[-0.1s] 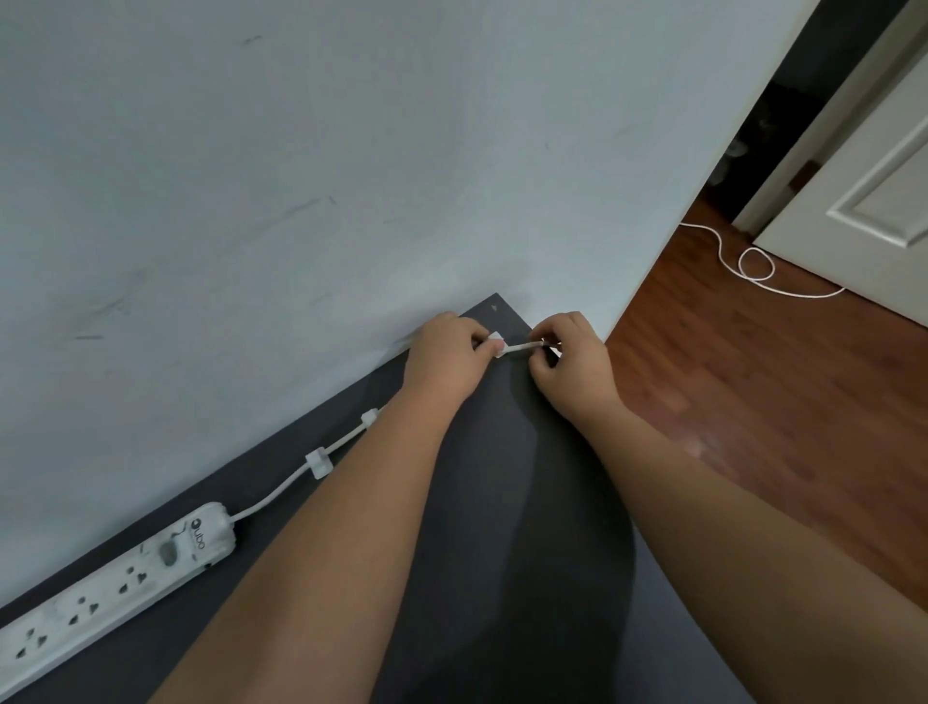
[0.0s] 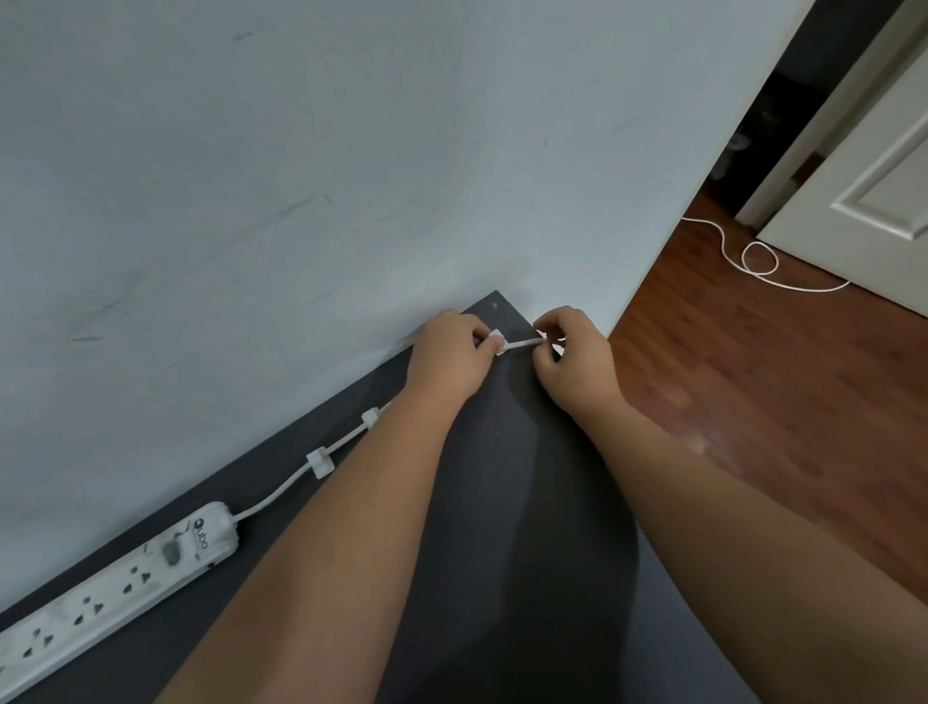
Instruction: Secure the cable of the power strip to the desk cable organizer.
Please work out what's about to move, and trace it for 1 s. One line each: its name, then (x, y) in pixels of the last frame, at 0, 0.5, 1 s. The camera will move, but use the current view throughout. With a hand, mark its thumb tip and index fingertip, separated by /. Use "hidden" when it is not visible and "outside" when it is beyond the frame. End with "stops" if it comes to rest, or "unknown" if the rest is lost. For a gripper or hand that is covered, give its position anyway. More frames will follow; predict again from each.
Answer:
right hand: (549, 344)/(538, 329) (551, 323)/(549, 326) (551, 321)/(545, 323)

